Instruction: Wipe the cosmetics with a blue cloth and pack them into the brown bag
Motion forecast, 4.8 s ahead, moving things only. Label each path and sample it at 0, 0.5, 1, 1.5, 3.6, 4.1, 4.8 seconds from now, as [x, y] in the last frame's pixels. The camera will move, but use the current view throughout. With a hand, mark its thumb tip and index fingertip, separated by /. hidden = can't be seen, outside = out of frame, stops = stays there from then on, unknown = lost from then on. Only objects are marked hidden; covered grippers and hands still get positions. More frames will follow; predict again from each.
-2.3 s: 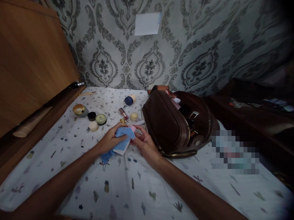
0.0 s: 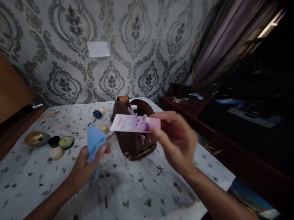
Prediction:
blue cloth: [95, 145] [151, 164] [157, 167] [155, 162] [94, 145] [97, 143] [89, 147]
pink and white tube: [136, 124] [169, 117] [157, 128] [151, 134] [151, 131] stops
gold lipstick tube: [93, 140] [93, 140] [93, 140] [93, 140] hidden [99, 148] [98, 150]
left hand: [106, 144]/[108, 150] [140, 158]/[151, 145] [147, 159]/[152, 151] [143, 153]/[154, 152] [86, 145]/[93, 131] [92, 144]/[92, 141] [91, 142]/[90, 147]
right hand: [152, 127]/[152, 120] [177, 111]/[179, 111] [153, 123]/[160, 128] [146, 133]/[148, 133] [137, 193]/[125, 190] [95, 164]/[93, 153] [100, 153]/[96, 151]

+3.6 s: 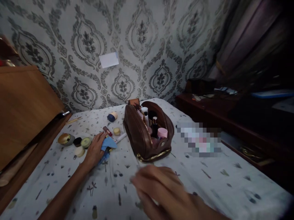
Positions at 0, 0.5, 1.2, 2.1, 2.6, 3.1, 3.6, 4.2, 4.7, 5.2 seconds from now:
blue cloth: [108, 146] [111, 145] [104, 148] [110, 152] [108, 157] [107, 157] [103, 153] [103, 156] stops
gold lipstick tube: hidden [112, 149] [110, 151] [116, 148] [113, 143] [111, 145] [110, 151] [111, 153] stops
left hand: [102, 147]/[107, 133] [106, 145]/[107, 143] [105, 144]/[105, 148] [114, 152]/[115, 151] [113, 148]/[114, 149] [112, 146]/[110, 152] [102, 139]/[106, 142] [104, 141]/[103, 150] stops
right hand: [142, 191]/[131, 187] [109, 163]/[107, 154] [113, 154]/[110, 152] [114, 148]/[115, 148] [112, 149]/[115, 145] [107, 157]/[109, 145] [108, 156]/[107, 146] [110, 158]/[111, 149] [110, 153]/[111, 146] [111, 158]/[111, 147]

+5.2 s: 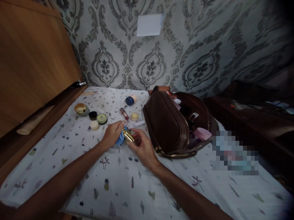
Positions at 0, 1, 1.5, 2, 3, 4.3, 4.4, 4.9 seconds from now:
blue cloth: [120, 139] [121, 138] [121, 138] [121, 138] [121, 138] [122, 146] [122, 146] [120, 148]
gold lipstick tube: [129, 136] [127, 136] [128, 136] [127, 136] [127, 136] [133, 131] [133, 131] [136, 136]
left hand: [124, 122]/[121, 131] [124, 122]/[121, 130] [124, 121]/[121, 130] [124, 121]/[122, 130] [125, 122]/[121, 130] [135, 135]/[137, 127] [135, 137]/[138, 128] [134, 140]/[136, 132]
right hand: [129, 142]/[130, 130] [131, 136]/[129, 139] [128, 140]/[129, 135] [131, 137]/[128, 134] [131, 137]/[128, 133] [134, 134]/[135, 130] [136, 133]/[136, 129] [140, 130]/[139, 129]

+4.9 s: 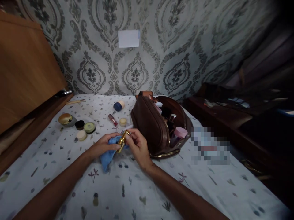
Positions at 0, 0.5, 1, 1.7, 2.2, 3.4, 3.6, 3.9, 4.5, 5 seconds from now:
blue cloth: [108, 155] [112, 154] [158, 134] [144, 140] [147, 139] [149, 140] stops
gold lipstick tube: [123, 141] [128, 143] [210, 132] [182, 124] [161, 129] [174, 129] hidden hidden hidden hidden
left hand: [121, 146]/[123, 137] [123, 135]/[122, 136] [159, 135]/[171, 128] [139, 142]/[154, 138] [146, 142]/[158, 138] [146, 142]/[161, 134] stops
right hand: [126, 135]/[125, 134] [131, 142]/[130, 132] [222, 132]/[228, 121] [185, 125]/[179, 123] [166, 131]/[161, 131] [182, 130]/[178, 135] [172, 131]/[173, 135] unknown

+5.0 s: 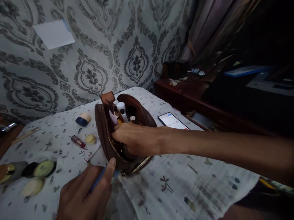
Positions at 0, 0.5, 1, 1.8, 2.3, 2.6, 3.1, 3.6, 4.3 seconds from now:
blue cloth: [99, 178] [99, 178] [100, 178] [104, 175] [90, 170] [75, 168] [51, 157] [9, 166] [57, 187]
frosted jar with gold lid: [12, 172] [12, 172] [12, 172] [12, 172] [12, 172] [12, 172] [12, 172] [37, 174] [76, 177]
left hand: [101, 177]/[115, 161] [103, 177]/[115, 160] [103, 176]/[116, 159] [108, 173]/[117, 157] [84, 171]/[91, 160] [70, 163]/[77, 156] [45, 150]/[52, 145] [8, 169]/[6, 168] [61, 186]/[67, 168]
right hand: [127, 143]/[121, 148] [122, 141]/[120, 147] [127, 139]/[122, 145] [127, 141]/[120, 148] [126, 138]/[117, 143] [126, 138]/[118, 145] [125, 140]/[117, 147] [124, 142]/[114, 145] [124, 138]/[114, 139]

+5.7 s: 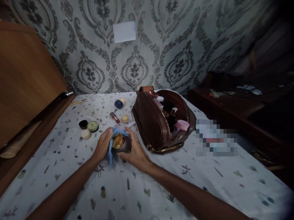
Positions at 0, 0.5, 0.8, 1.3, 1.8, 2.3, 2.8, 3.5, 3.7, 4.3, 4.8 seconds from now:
blue cloth: [113, 139] [112, 162] [112, 163] [112, 165] [112, 141] [112, 154] [110, 148] [139, 120] [134, 99] [147, 105] [144, 108]
frosted jar with gold lid: [121, 144] [120, 146] [124, 148] [125, 150] [122, 145] [123, 140] [122, 140] [157, 130] [193, 115] [235, 113] [225, 114]
left hand: [113, 128]/[116, 134] [119, 149]/[124, 134] [117, 142]/[123, 142] [119, 140]/[121, 144] [117, 140]/[115, 128] [123, 148]/[122, 128] [115, 136]/[119, 131] [152, 109]/[143, 117] [168, 109]/[167, 110] [167, 123]/[164, 122] [166, 123]/[165, 120]
right hand: [117, 154]/[125, 128] [120, 151]/[117, 138] [117, 157]/[123, 137] [117, 160]/[124, 137] [122, 149]/[122, 135] [130, 137]/[128, 137] [123, 149]/[126, 133] [169, 149]/[178, 113] [211, 125]/[213, 101] [263, 122]/[267, 99] [249, 123]/[255, 101]

